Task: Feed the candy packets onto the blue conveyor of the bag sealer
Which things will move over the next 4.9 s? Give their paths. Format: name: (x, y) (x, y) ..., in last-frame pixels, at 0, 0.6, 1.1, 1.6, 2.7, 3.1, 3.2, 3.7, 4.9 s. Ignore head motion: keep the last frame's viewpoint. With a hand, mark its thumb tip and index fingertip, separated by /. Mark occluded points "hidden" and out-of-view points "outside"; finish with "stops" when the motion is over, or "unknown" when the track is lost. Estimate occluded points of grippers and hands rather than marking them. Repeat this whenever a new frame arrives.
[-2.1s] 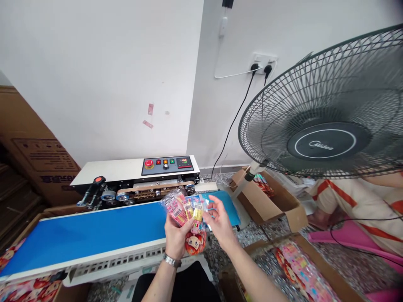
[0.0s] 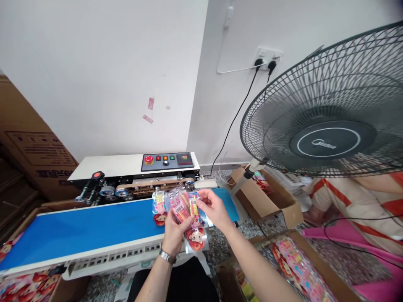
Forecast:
bunch of pink candy packets: (188, 218) (188, 220) (185, 216) (182, 214) (187, 216) (184, 214) (184, 214) (180, 215) (191, 220)
red-haired girl candy packet: hidden hidden (200, 209) hidden (44, 230) (44, 230) (44, 230) hidden hidden
blue cartoon candy packet: hidden hidden hidden hidden hidden hidden hidden (201, 199) (86, 219)
left hand: (192, 215)/(183, 204) (193, 217)/(183, 205) (191, 214)/(181, 204) (184, 210)/(177, 201) (187, 212)/(179, 202) (185, 211)/(178, 203) (186, 212)/(178, 202) (183, 210)/(174, 203) (194, 216)/(186, 205)
right hand: (197, 201)/(196, 194) (199, 207)/(197, 206) (197, 208)/(200, 197) unknown

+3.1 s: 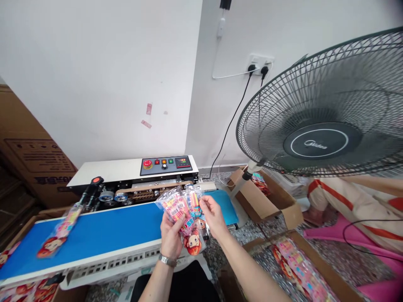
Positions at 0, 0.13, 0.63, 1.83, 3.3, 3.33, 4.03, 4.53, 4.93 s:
bunch of pink candy packets: (184, 217) (184, 218) (180, 218) (191, 223) (182, 218) (183, 218) (182, 217) (187, 223) (183, 220)
blue cartoon candy packet: hidden hidden (201, 202) (86, 224) hidden hidden hidden hidden hidden
blue cartoon candy packet: hidden hidden hidden hidden (199, 196) (200, 196) (167, 207) (138, 217) (138, 217)
left hand: (184, 214)/(177, 206) (186, 215)/(177, 205) (182, 214)/(174, 206) (194, 219)/(185, 209) (187, 214)/(178, 207) (186, 214)/(177, 207) (183, 213)/(173, 209) (190, 218)/(181, 210) (188, 215)/(179, 208)
right hand: (200, 201)/(199, 202) (197, 203)/(199, 203) (201, 193)/(202, 192) (201, 201)/(202, 198) (204, 194)/(201, 194) (205, 193)/(201, 193) (196, 196)/(194, 191) (196, 203)/(192, 202) (203, 201)/(201, 202)

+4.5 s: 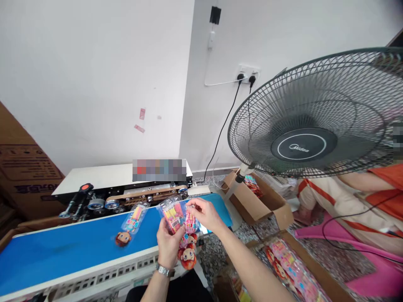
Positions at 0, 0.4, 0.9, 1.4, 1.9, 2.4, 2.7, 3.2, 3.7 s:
red-haired girl candy packet: (191, 221) (192, 215) (187, 214) (138, 222) (138, 222) (138, 222) hidden hidden hidden
blue and yellow candy packet: hidden hidden hidden hidden (196, 210) (168, 214) (149, 217) stops
pink cartoon candy packet: hidden hidden hidden hidden hidden hidden (198, 203) (165, 212) (123, 223)
left hand: (184, 223)/(175, 215) (182, 220)/(173, 213) (182, 221)/(175, 214) (185, 222)/(177, 214) (176, 218)/(170, 214) stops
right hand: (190, 208)/(187, 206) (197, 205)/(195, 206) (189, 198)/(189, 194) (186, 211)/(187, 204) (200, 199)/(200, 196) (185, 203)/(184, 198) (199, 195)/(199, 195) (183, 206)/(181, 204) (197, 196)/(196, 198)

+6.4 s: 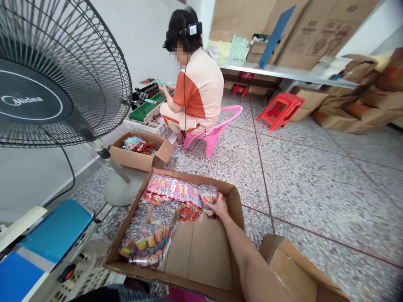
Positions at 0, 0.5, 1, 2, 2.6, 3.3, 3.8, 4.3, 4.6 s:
bunch of blue candy packets: (208, 200) (210, 204) (188, 219) (113, 261) (93, 290) outside outside outside outside
small bunch of blue and yellow candy packets: hidden hidden hidden (146, 240) (183, 227) hidden hidden hidden hidden
right hand: (207, 202)/(216, 194) (207, 205)/(215, 200) (184, 221)/(194, 206) (151, 231)/(159, 211) (182, 217)/(189, 212) (46, 262)/(57, 257) outside outside outside

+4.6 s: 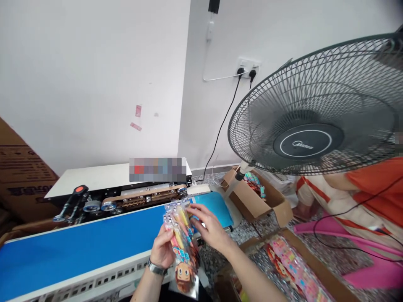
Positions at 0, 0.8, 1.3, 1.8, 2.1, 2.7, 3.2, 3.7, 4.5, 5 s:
bunch of blue candy packets: (183, 247) (178, 235) (180, 231) (177, 230) (178, 229) (176, 228) (179, 228) (178, 230) (183, 237) (180, 232)
blue and yellow candy packet: hidden (200, 208) (190, 211) (120, 229) (120, 229) (120, 229) hidden hidden hidden hidden
blue and yellow candy packet: hidden hidden hidden (202, 206) (189, 206) (136, 222) (136, 222) (136, 222) hidden hidden
blue and yellow candy packet: hidden hidden hidden hidden hidden (197, 207) (167, 215) (131, 224) (131, 224) hidden
blue and pink candy packet: hidden hidden hidden hidden hidden hidden hidden hidden (184, 208) (199, 205)
left hand: (175, 231)/(176, 219) (173, 217)/(172, 213) (176, 218)/(174, 209) (173, 217)/(173, 212) (174, 217)/(173, 210) (174, 218)/(169, 209) (175, 218)/(171, 208) (174, 218)/(171, 212) (179, 220)/(175, 210) (176, 218)/(172, 212)
right hand: (192, 219)/(185, 210) (200, 200)/(201, 195) (188, 201)/(185, 199) (206, 195)/(204, 198) (194, 196)/(192, 194) (204, 196)/(201, 196) (191, 196)/(188, 194) unknown

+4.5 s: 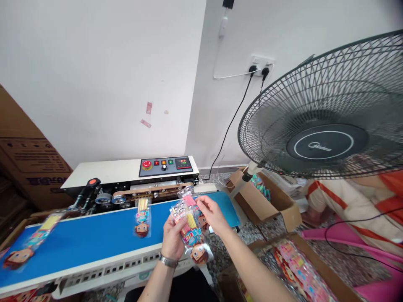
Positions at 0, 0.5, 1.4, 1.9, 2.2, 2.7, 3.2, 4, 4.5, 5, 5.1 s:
bunch of blue candy packets: (191, 233) (188, 229) (189, 228) (187, 228) (187, 227) (183, 225) (188, 225) (188, 226) (193, 235) stops
blue and pink candy packet: (192, 206) (206, 204) (156, 214) (156, 214) (156, 214) hidden hidden hidden hidden hidden hidden
blue and yellow candy packet: hidden hidden hidden (206, 205) (187, 202) (138, 218) (138, 218) hidden hidden hidden hidden
blue and yellow candy packet: hidden hidden hidden hidden hidden (208, 207) (171, 213) (89, 228) (89, 228) hidden hidden
blue and pink candy packet: hidden hidden hidden hidden hidden hidden hidden (197, 204) (91, 228) stops
left hand: (187, 216)/(183, 207) (185, 215)/(180, 209) (184, 214)/(183, 207) (183, 213)/(181, 208) (181, 212)/(178, 206) (180, 213)/(177, 209) (183, 213)/(180, 208) (184, 213)/(179, 209) (189, 217)/(190, 212) stops
right hand: (198, 201)/(195, 203) (209, 195)/(207, 197) (193, 207)/(193, 211) (208, 195)/(206, 197) (195, 201)/(193, 197) (211, 194)/(209, 196) (192, 205)/(188, 203) (201, 193)/(199, 189) (192, 209)/(185, 204) (193, 213)/(186, 208) (193, 213)/(188, 208)

